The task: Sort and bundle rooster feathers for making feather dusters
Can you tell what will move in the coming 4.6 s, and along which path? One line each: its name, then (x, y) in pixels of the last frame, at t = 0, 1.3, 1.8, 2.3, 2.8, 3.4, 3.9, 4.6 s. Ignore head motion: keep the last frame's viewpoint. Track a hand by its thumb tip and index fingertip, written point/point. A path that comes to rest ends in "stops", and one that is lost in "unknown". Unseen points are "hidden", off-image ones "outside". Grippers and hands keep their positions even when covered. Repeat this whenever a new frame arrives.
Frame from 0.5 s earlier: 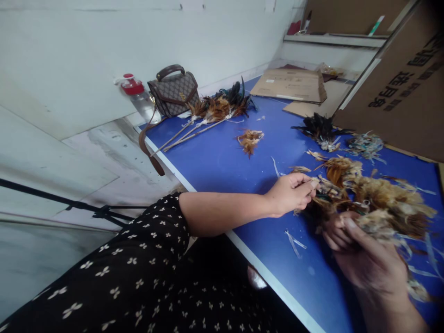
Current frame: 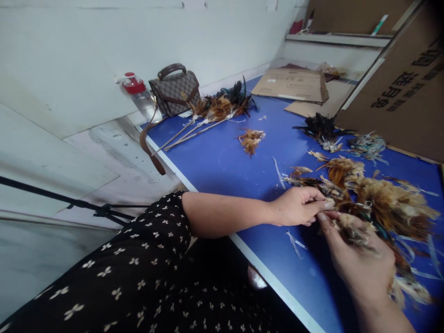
small bundle of brown feathers: (326, 205) (325, 217) (323, 215) (326, 205) (330, 208) (323, 202) (333, 208) (334, 213)
bunch of mottled gray and tan feathers: (355, 231) (365, 227) (364, 229) (365, 222) (362, 223) (361, 222) (356, 219) (356, 222)
left hand: (349, 208)/(325, 209) (356, 217)/(325, 222) (348, 219)/(327, 219) (354, 207)/(327, 213) (354, 213)/(332, 220) (347, 200)/(334, 206) (352, 221)/(336, 211) (344, 223)/(341, 218)
right hand: (321, 213)/(326, 215) (336, 214)/(334, 211) (333, 214)/(334, 208) (335, 211)/(344, 224) (333, 209)/(339, 218) (338, 209)/(329, 221) (327, 207)/(326, 228) (324, 210)/(326, 235)

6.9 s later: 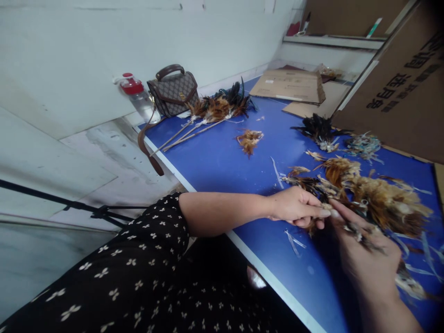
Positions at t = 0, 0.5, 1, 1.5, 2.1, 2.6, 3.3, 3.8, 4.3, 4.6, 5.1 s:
small bundle of brown feathers: (323, 213) (323, 215) (324, 216) (325, 207) (328, 206) (328, 203) (319, 193) (327, 201) (321, 195) (323, 196) (325, 198)
bunch of mottled gray and tan feathers: hidden (359, 239) (363, 238) (372, 223) (370, 225) (362, 225) (363, 224) (355, 224) (358, 225) (358, 225) (353, 224)
left hand: (347, 218)/(322, 227) (350, 224)/(323, 225) (349, 226)/(324, 226) (350, 210)/(328, 214) (353, 209)/(330, 215) (357, 207)/(329, 216) (340, 194)/(323, 201) (350, 208)/(329, 212) (344, 195)/(321, 205) (346, 196)/(325, 207) (348, 202)/(328, 208)

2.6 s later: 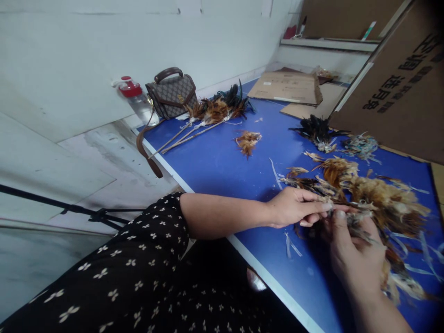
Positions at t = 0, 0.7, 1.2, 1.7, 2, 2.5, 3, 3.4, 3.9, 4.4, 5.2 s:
small bundle of brown feathers: (326, 203) (317, 193) (325, 201) (319, 196) (321, 197) (323, 199) (321, 197) (322, 198) (322, 212) (318, 212) (321, 218)
bunch of mottled gray and tan feathers: (359, 225) (361, 224) (353, 224) (356, 225) (356, 225) (351, 224) (341, 222) (363, 227) (356, 232) (355, 234) (361, 229)
left hand: (354, 207)/(327, 217) (337, 194)/(321, 201) (347, 208)/(328, 213) (342, 195)/(320, 206) (343, 196)/(323, 208) (345, 202)/(326, 208) (343, 201)/(324, 209) (339, 200)/(326, 209) (350, 215)/(323, 222) (340, 215)/(320, 224) (348, 222)/(320, 226)
right hand: (335, 208)/(335, 210) (342, 208)/(338, 216) (329, 207)/(329, 214) (333, 204)/(336, 216) (332, 204)/(337, 214) (332, 206)/(329, 213) (323, 207)/(321, 214) (338, 211)/(333, 213) (331, 214)/(329, 207) (328, 217)/(327, 208) (332, 212)/(330, 211)

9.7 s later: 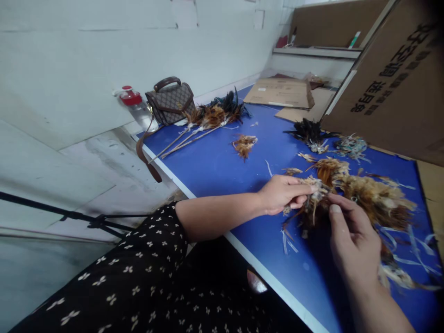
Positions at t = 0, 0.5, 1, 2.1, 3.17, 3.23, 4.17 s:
small bundle of brown feathers: (311, 187) (316, 206) (315, 207) (317, 206) (304, 186) (301, 182) (279, 160)
left hand: (333, 186)/(305, 196) (340, 212)/(315, 214) (337, 218)/(315, 220) (342, 214)/(314, 218) (319, 186)/(308, 189) (314, 178)/(304, 183) (283, 153)/(283, 160)
right hand: (332, 208)/(328, 198) (323, 209)/(324, 204) (319, 209)/(320, 203) (327, 209)/(321, 198) (361, 207)/(355, 192) (373, 208)/(366, 196) unknown

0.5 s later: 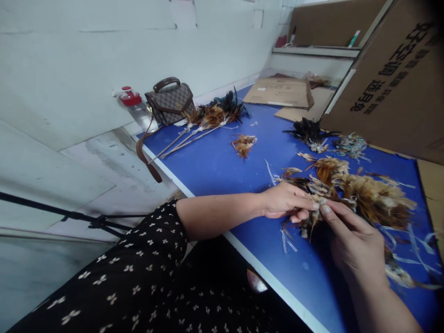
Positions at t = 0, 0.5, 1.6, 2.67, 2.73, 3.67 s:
small bundle of brown feathers: (315, 205) (314, 207) (316, 205) (303, 185) (300, 181) (278, 159)
left hand: (338, 210)/(314, 213) (336, 217)/(314, 219) (340, 213)/(313, 217) (318, 185)/(307, 189) (313, 177)/(303, 182) (282, 152)/(283, 159)
right hand: (322, 208)/(323, 203) (318, 208)/(320, 202) (326, 208)/(320, 197) (360, 206)/(354, 191) (372, 206)/(365, 195) unknown

